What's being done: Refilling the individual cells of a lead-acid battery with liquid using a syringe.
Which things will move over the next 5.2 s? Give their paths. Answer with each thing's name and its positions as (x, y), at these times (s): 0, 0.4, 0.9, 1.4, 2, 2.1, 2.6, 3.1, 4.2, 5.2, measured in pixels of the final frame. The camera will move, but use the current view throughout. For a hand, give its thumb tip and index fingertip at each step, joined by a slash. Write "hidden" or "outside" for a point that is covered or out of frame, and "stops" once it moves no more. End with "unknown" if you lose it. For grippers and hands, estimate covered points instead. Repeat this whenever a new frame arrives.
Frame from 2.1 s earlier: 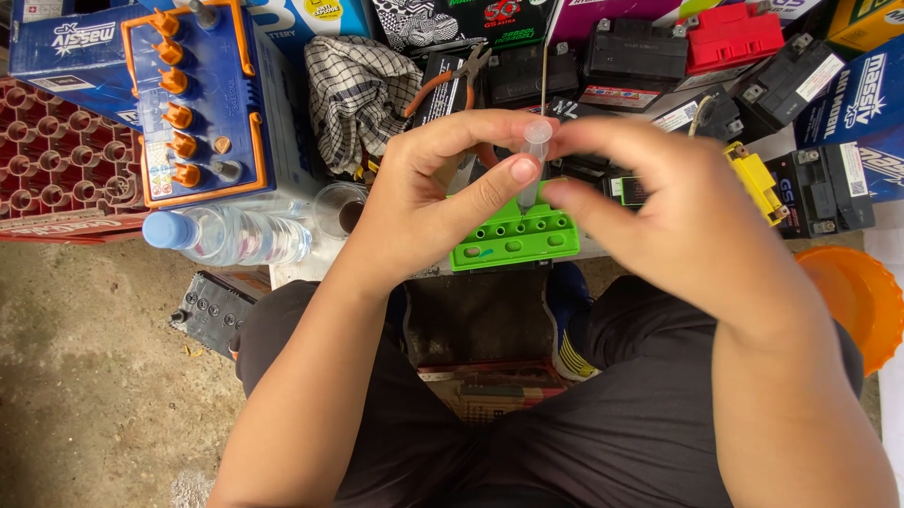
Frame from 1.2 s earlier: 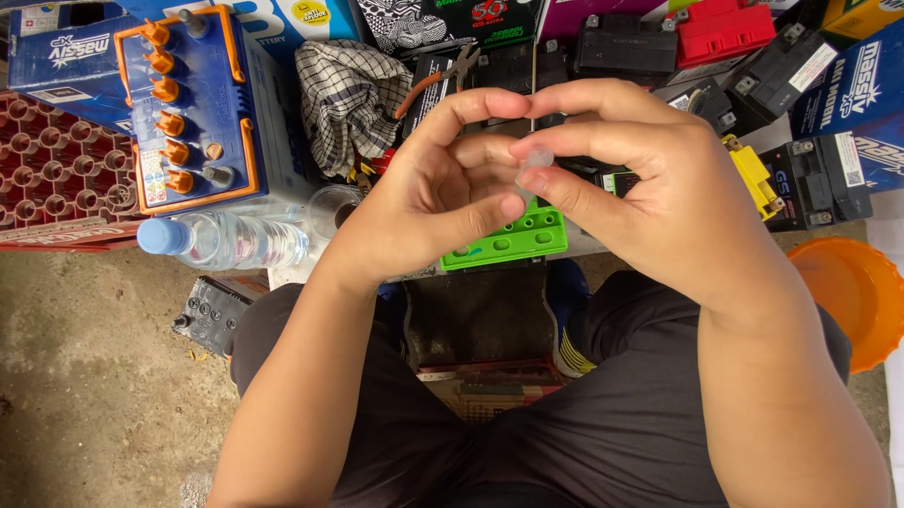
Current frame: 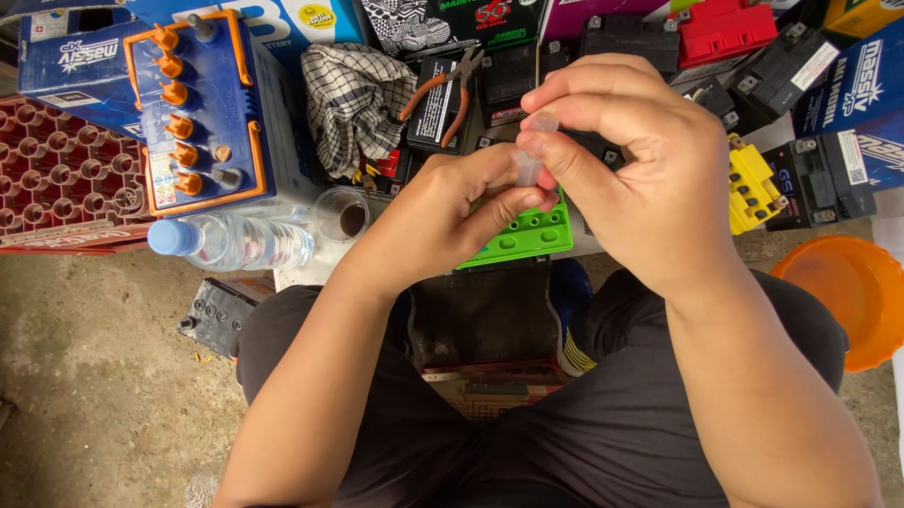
left hand: (537, 202)/(541, 191) (532, 205)/(538, 187) (534, 206)/(533, 199) (534, 204)/(535, 183) (526, 201)/(512, 142) (500, 153)/(522, 130) (514, 141)/(565, 119) (511, 142)/(554, 134) (516, 149)/(558, 155) (509, 165)/(556, 133)
right hand: (530, 145)/(536, 129) (518, 142)/(501, 131) (520, 142)/(512, 132) (519, 128)/(513, 123) (528, 113)/(525, 109) (529, 109)/(525, 98) (525, 119)/(525, 132) (517, 136)/(516, 130) (513, 141)/(518, 125) (499, 130)/(512, 134)

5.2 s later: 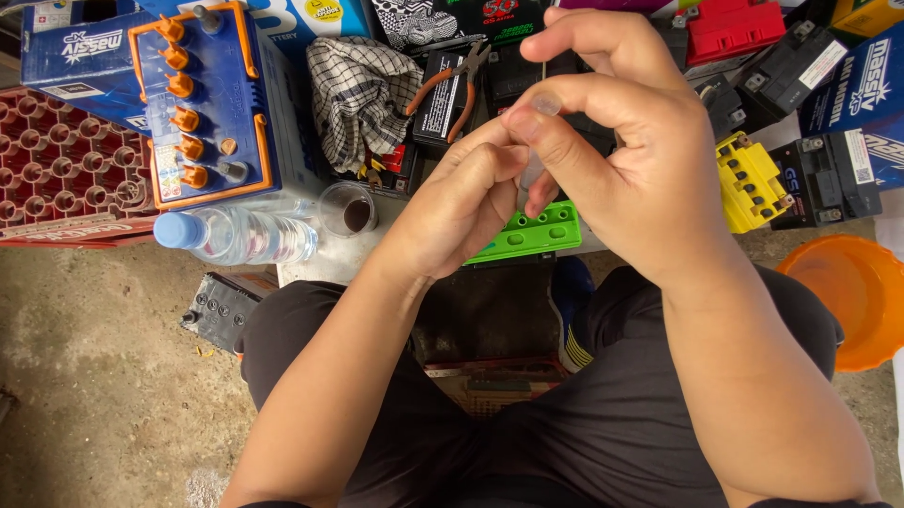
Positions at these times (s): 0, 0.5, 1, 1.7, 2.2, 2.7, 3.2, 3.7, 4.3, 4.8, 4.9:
clear plastic syringe: (533, 159) (539, 162) (543, 158) (555, 147) (551, 151) (557, 155) (554, 155) (555, 156) (557, 155) (556, 145) (558, 144)
left hand: (517, 159)/(564, 127) (521, 159)/(567, 134) (526, 155)/(573, 132) (525, 166)/(572, 159) (513, 175)/(566, 155) (523, 172)/(572, 158) (517, 177)/(569, 159) (521, 174)/(570, 157) (524, 175)/(570, 159) (522, 153)/(573, 160) (519, 134)/(576, 160)
right hand: (509, 123)/(521, 127) (523, 125)/(527, 127) (526, 114)/(528, 108) (545, 88)/(552, 82) (535, 100)/(534, 104) (547, 97)/(549, 104) (540, 102)/(543, 109) (542, 104)/(544, 111) (548, 101)/(546, 107) (545, 88)/(552, 95) (550, 80)/(552, 88)

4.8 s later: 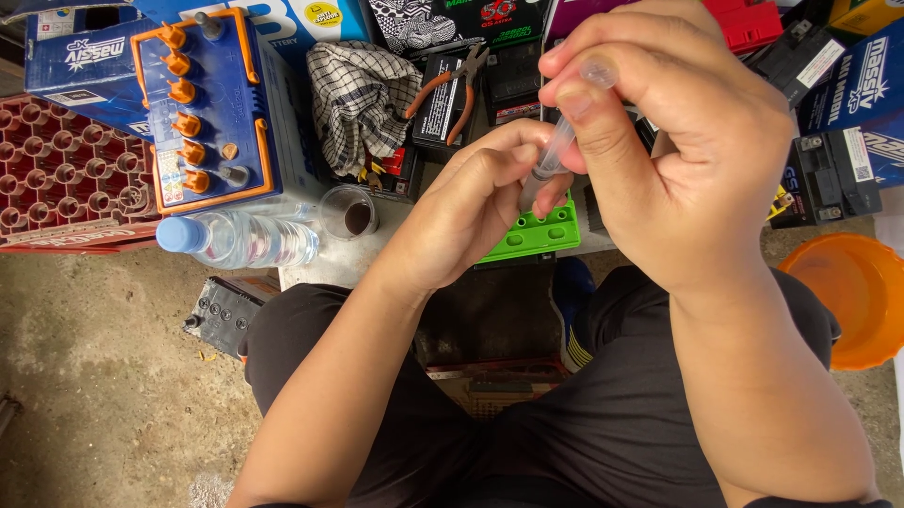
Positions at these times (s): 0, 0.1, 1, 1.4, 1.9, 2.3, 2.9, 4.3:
clear plastic syringe: (558, 144) (559, 143) (556, 147) (550, 148) (542, 156) (537, 158) (487, 136) (816, 342)
left hand: (523, 153)/(575, 160) (520, 133)/(578, 159) (535, 158)/(569, 161) (529, 157)/(566, 164) (523, 166)/(558, 166) (521, 168)/(548, 167) (481, 156)/(513, 155) (806, 344)/(883, 316)
right hand: (546, 87)/(554, 94) (552, 78)/(554, 87) (545, 97)/(545, 97) (541, 95)/(544, 100) (526, 105)/(527, 103) (519, 110)/(523, 113) (527, 172)/(556, 54) (767, 348)/(821, 316)

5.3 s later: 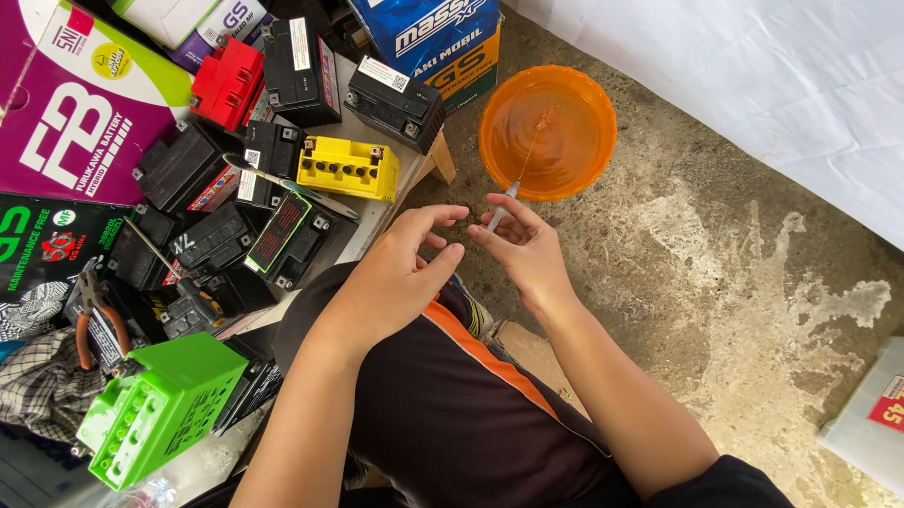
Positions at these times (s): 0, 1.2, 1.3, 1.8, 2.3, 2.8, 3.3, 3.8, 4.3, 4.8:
clear plastic syringe: (501, 210) (497, 215) (499, 214) (501, 214) (500, 214) (502, 212) (503, 213) (503, 211) (504, 208) (469, 231)
left hand: (461, 249)/(464, 214) (468, 245)/(471, 219) (469, 247)/(471, 219) (470, 244)/(472, 220) (471, 245)/(472, 221) (472, 245)/(472, 221) (467, 246)/(469, 223) (467, 247)/(468, 223) (464, 249)/(466, 225) (427, 277)/(441, 230)
right hand: (471, 232)/(490, 198) (470, 232)/(487, 203) (470, 232)/(488, 203) (472, 232)/(492, 202) (471, 233)/(491, 204) (472, 232)/(491, 205) (475, 228)/(488, 211) (478, 227)/(488, 212) (477, 222)/(482, 214) (474, 245)/(467, 214)

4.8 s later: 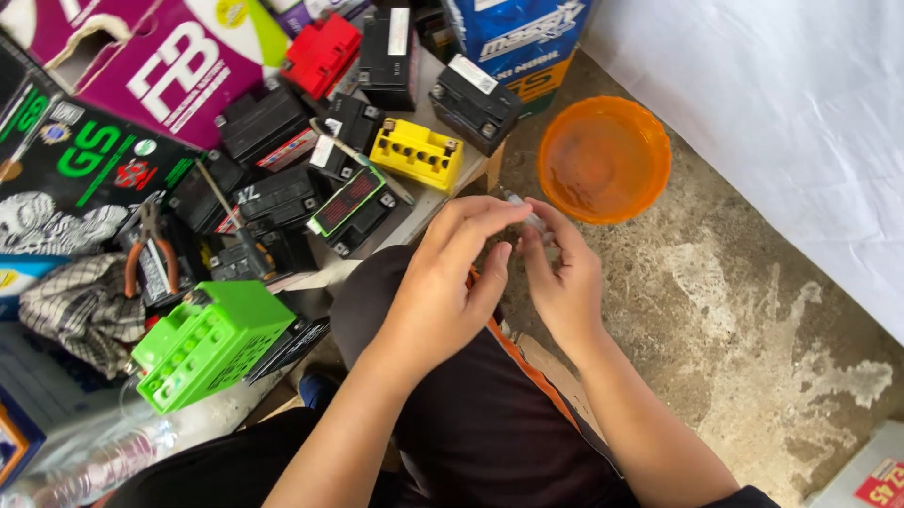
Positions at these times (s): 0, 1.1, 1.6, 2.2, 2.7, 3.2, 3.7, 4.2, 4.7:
clear plastic syringe: (528, 217) (126, 339) (134, 323) (121, 331) (114, 321) (105, 334) stops
left hand: (505, 245)/(532, 200) (35, 328)/outside (74, 320)/(26, 289) (123, 347)/(64, 314) (139, 345)/(111, 300) (81, 339)/(129, 310) (94, 334)/(116, 305) (96, 334)/(106, 296) (102, 330)/(105, 315)
right hand: (530, 231)/(529, 201) (116, 316)/(114, 320) (121, 303)/(126, 309) (116, 332)/(104, 317) (110, 326)/(88, 308) (88, 335)/(61, 313) (102, 336)/(78, 331) (114, 332)/(89, 321) (96, 325)/(72, 314)

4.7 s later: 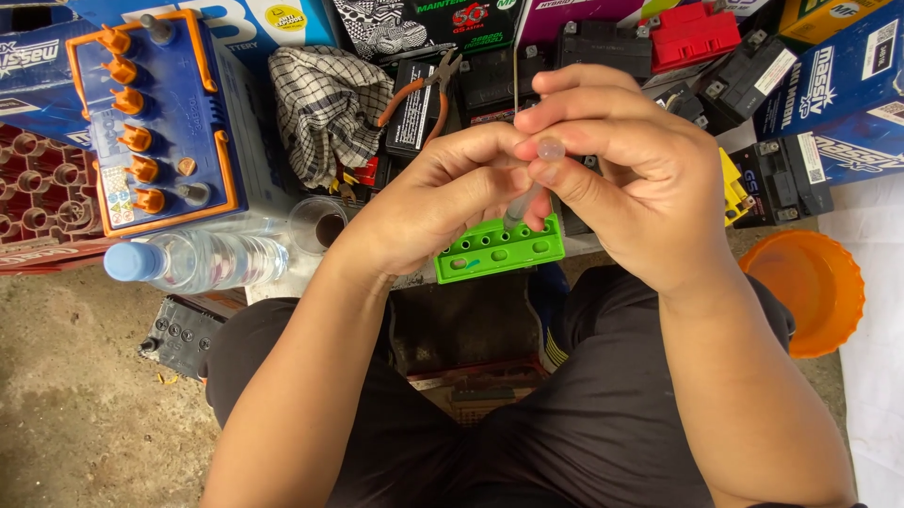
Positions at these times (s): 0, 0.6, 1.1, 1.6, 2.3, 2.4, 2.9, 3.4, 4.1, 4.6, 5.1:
clear plastic syringe: (530, 188) (532, 190) (539, 178) (527, 180) (537, 197) (537, 196) (534, 193) (535, 190) (535, 189) (537, 188) (546, 176)
left hand: (523, 180)/(544, 171) (523, 176)/(553, 167) (519, 186)/(550, 170) (515, 186)/(553, 135) (519, 213)/(537, 199) (514, 212)/(539, 197) (517, 199)/(538, 186) (523, 196)/(555, 180) (525, 190)/(558, 169) (526, 189)/(550, 183) (525, 191)/(557, 182)
right hand: (531, 173)/(536, 150) (524, 172)/(523, 153) (547, 141)/(550, 121) (534, 141)/(501, 138) (528, 168)/(510, 184) (527, 164)/(513, 183) (526, 155)/(512, 166) (531, 153)/(516, 164) (531, 151)/(517, 161) (536, 147)/(518, 157) (566, 120)/(541, 135)

